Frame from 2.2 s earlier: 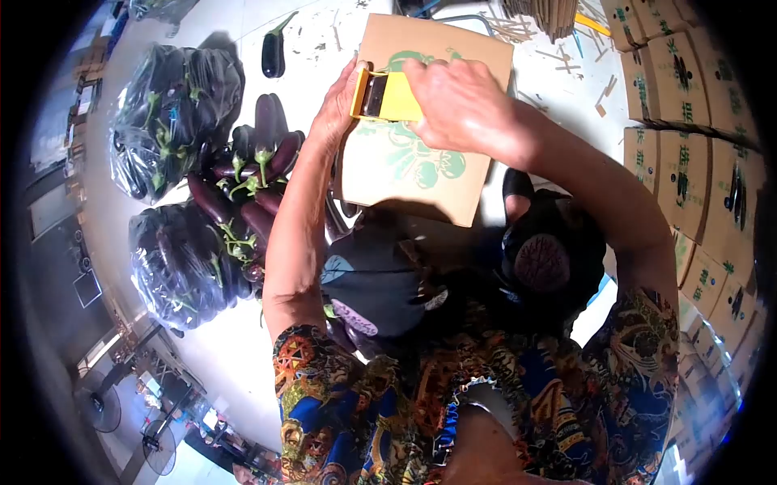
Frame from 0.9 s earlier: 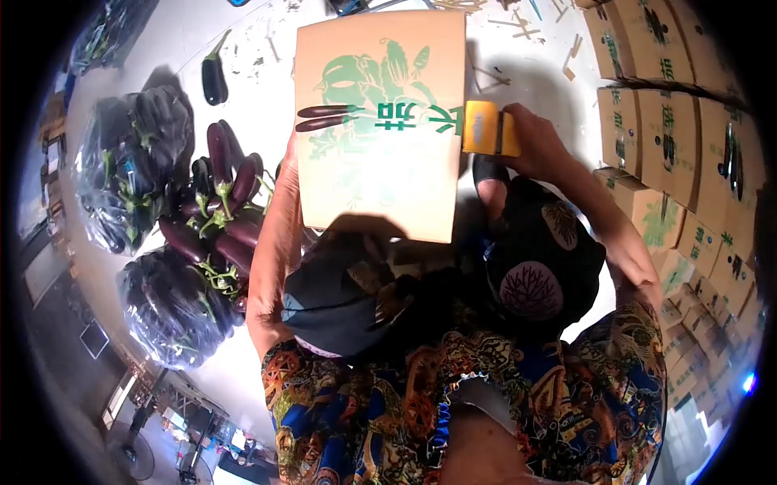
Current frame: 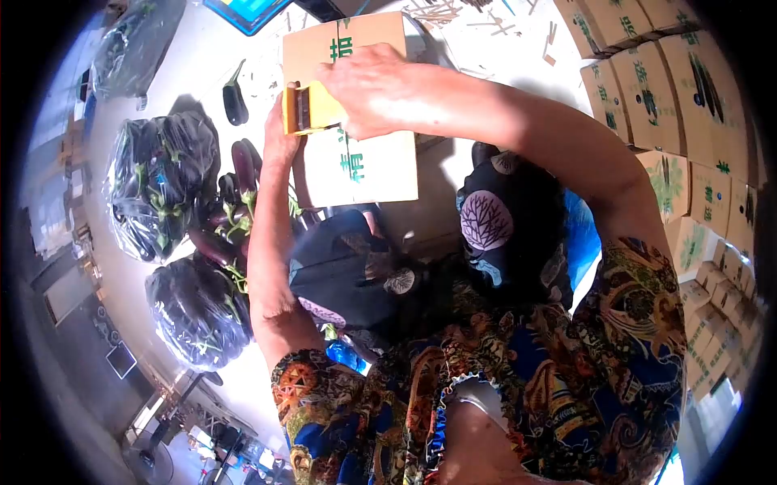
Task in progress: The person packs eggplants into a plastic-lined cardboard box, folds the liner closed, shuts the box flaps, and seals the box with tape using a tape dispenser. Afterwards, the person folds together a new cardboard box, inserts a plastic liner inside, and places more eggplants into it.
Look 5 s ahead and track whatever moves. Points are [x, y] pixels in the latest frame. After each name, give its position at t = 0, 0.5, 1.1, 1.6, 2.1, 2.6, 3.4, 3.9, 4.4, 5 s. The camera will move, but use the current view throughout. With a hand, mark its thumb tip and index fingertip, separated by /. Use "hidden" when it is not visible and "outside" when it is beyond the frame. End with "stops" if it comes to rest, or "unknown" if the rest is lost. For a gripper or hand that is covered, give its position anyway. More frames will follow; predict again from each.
cardboard box with green print and printed tape: [352, 115] [341, 115] [341, 124] [349, 118] [349, 118] [348, 117] [449, 118] [391, 124] [412, 97] [412, 86]
yellow tape dispenser: [312, 108] [472, 105] [477, 118] [468, 91] [466, 88] [463, 90] [503, 65] [441, 66] [536, 59] [555, 94]
left hand: [296, 91]/[301, 93] [282, 93]/[290, 104] [276, 97]/[285, 113] [282, 93]/[295, 97] [280, 90]/[298, 92] [281, 94]/[302, 91] [362, 116]/[339, 95] [310, 158]/[332, 152] [277, 75]/[293, 68] [281, 59]/[300, 47]
right hand: [353, 111]/[340, 81] [482, 126]/[485, 87] [490, 130]/[491, 110] [435, 114]/[433, 104] [435, 117]/[440, 106] [436, 123]/[432, 107] [492, 58]/[493, 57] [434, 55]/[427, 60] [552, 40]/[529, 44] [575, 79]/[550, 81]

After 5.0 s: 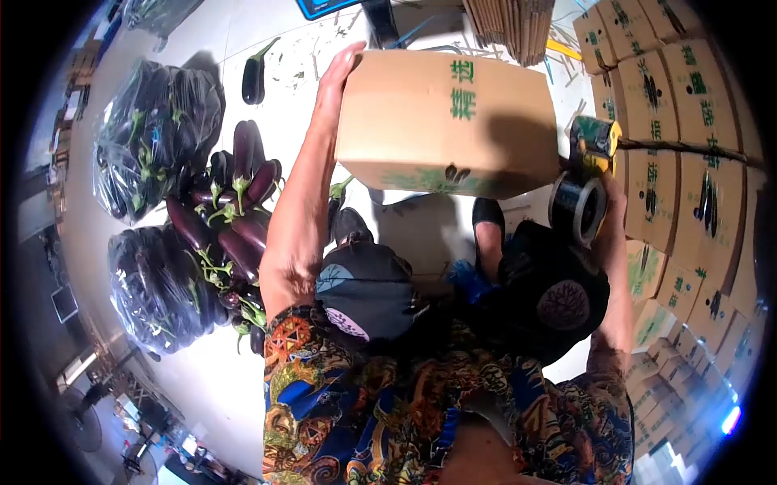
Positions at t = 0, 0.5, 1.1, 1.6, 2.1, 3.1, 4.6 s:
cardboard box with green print and printed tape: [447, 121] [445, 145] [441, 150] [441, 150] [441, 150] [436, 155] [434, 157]
yellow tape dispenser: [586, 176] [574, 152] [466, 126] [443, 124] [419, 132] [421, 133] [507, 142]
left hand: [350, 53]/[367, 48] [344, 89]/[332, 78] [394, 110]/[409, 126] [299, 122]/[307, 127] [273, 142]/[280, 152] [368, 141]/[372, 141] [359, 98]/[345, 85]
right hand: [609, 170]/[585, 163] [569, 176]/[574, 133] [464, 169]/[470, 114] [453, 164]/[460, 114] [428, 161]/[427, 118] [412, 159]/[404, 121] [531, 170]/[530, 132]

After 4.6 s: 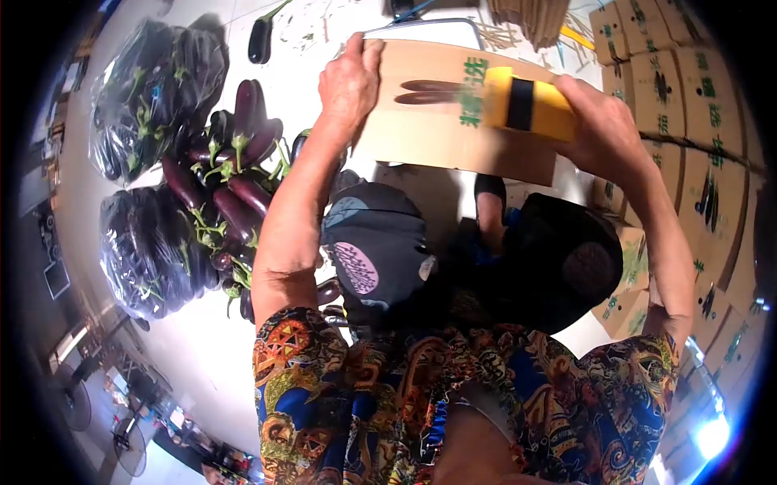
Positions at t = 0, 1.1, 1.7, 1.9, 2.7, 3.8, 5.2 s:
cardboard box with green print and printed tape: [452, 112] [434, 112] [429, 111] [429, 107] [488, 133] [475, 129] [608, 280]
yellow tape dispenser: [527, 104] [495, 143] [520, 171] [504, 162] [555, 161] [561, 76] [561, 76]
left hand: [378, 49]/[362, 38] [334, 43]/[320, 48] [331, 41]/[314, 60] [331, 40]/[326, 53] [410, 55]/[386, 54] unknown
right hand: [552, 132]/[554, 92] [517, 168]/[536, 135] [533, 188]/[547, 168] [532, 184]/[546, 161] [541, 159]/[543, 155] [541, 133]/[510, 122] [568, 306]/[567, 288]

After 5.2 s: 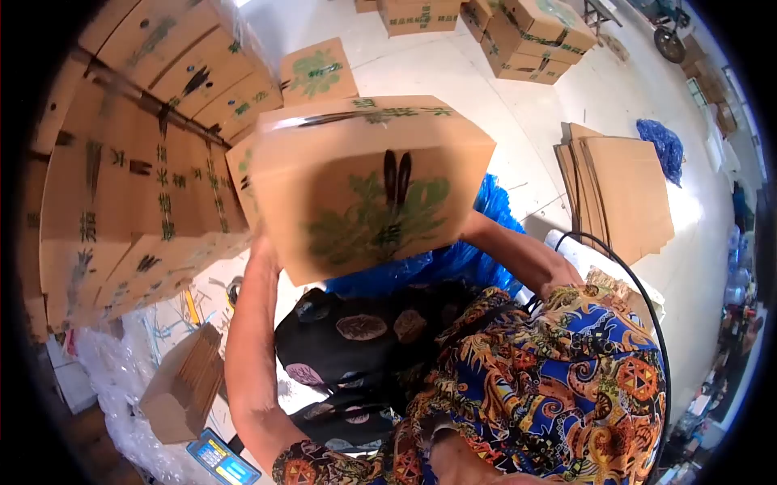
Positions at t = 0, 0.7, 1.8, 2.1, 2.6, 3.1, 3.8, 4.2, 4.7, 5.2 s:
cardboard box with green print and printed tape: [370, 184] [426, 134] [416, 128] [417, 60] [282, 104] stops
left hand: [270, 193]/[289, 192] [248, 216]/[251, 214] [320, 328]/[319, 320] [321, 331]/[321, 323] [330, 341]/[328, 332] [325, 369]/[325, 355] [287, 453]/[280, 438] [286, 457]/[276, 445] [273, 462]/[265, 450] [272, 462]/[262, 451]
right hand: [434, 183]/[414, 194] [443, 210]/[455, 209] [412, 209]/[411, 205] [399, 111]/[409, 98] [370, 197]/[371, 198] [304, 262]/[304, 260] [156, 396]/[162, 386] [151, 405]/[154, 391] [137, 391]/[130, 395] [143, 384]/[130, 381]

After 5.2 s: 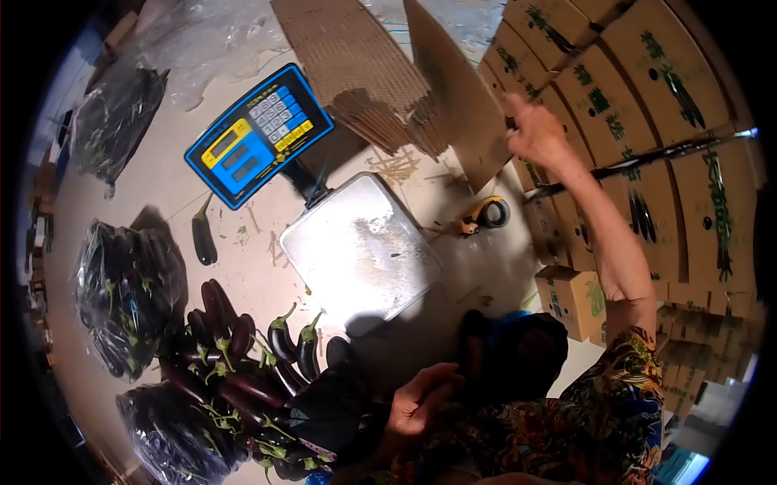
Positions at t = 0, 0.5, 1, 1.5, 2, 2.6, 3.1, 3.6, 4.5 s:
foldable cardboard box with green print: [459, 97] [493, 93] [715, 289] [427, 409] [416, 407] [378, 383] [430, 398] [432, 404] [410, 364]
left hand: [447, 389]/[453, 366] [455, 420]/[462, 399] [454, 457]/[461, 439] [284, 407]/[237, 317] [266, 351]/[227, 283] [221, 357]/[198, 336] [341, 433]/[310, 444] [361, 404]/[343, 410] [295, 434]/[269, 381]
right hand: [511, 127]/[509, 94] [528, 144]/[532, 142] [650, 413]/[666, 370] [507, 434]/[517, 421] [494, 438]/[481, 423] [482, 387]/[481, 360] [445, 346]/[456, 328] [493, 383]/[499, 367] [380, 360]/[353, 343]

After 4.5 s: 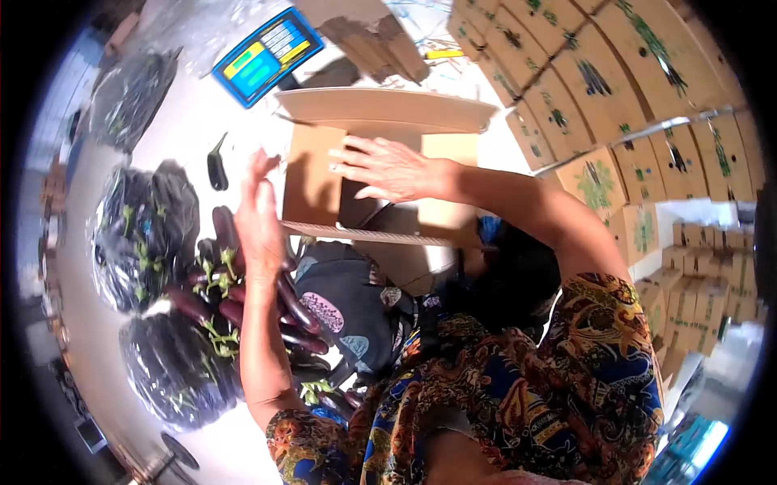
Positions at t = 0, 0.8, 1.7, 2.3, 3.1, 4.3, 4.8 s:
yellow tape dispenser: [474, 120] [474, 120] [474, 120] [474, 120] [474, 120] [511, 123] [459, 61]
foldable cardboard box with green print: [382, 170] [375, 177] [365, 173] [373, 171] [387, 177] [383, 165] [371, 165]
left hand: [264, 181]/[257, 151] [266, 163]/[285, 157] [269, 113]/[274, 127] [289, 128]/[286, 124] [296, 119]/[293, 116] [294, 114]/[291, 112] [284, 120]/[288, 115]
right hand: [362, 194]/[336, 166] [398, 195]/[392, 140] [401, 188]/[380, 138] [408, 151]/[401, 107] [487, 141]/[488, 124] [510, 141]/[512, 133] [475, 91]/[476, 50]

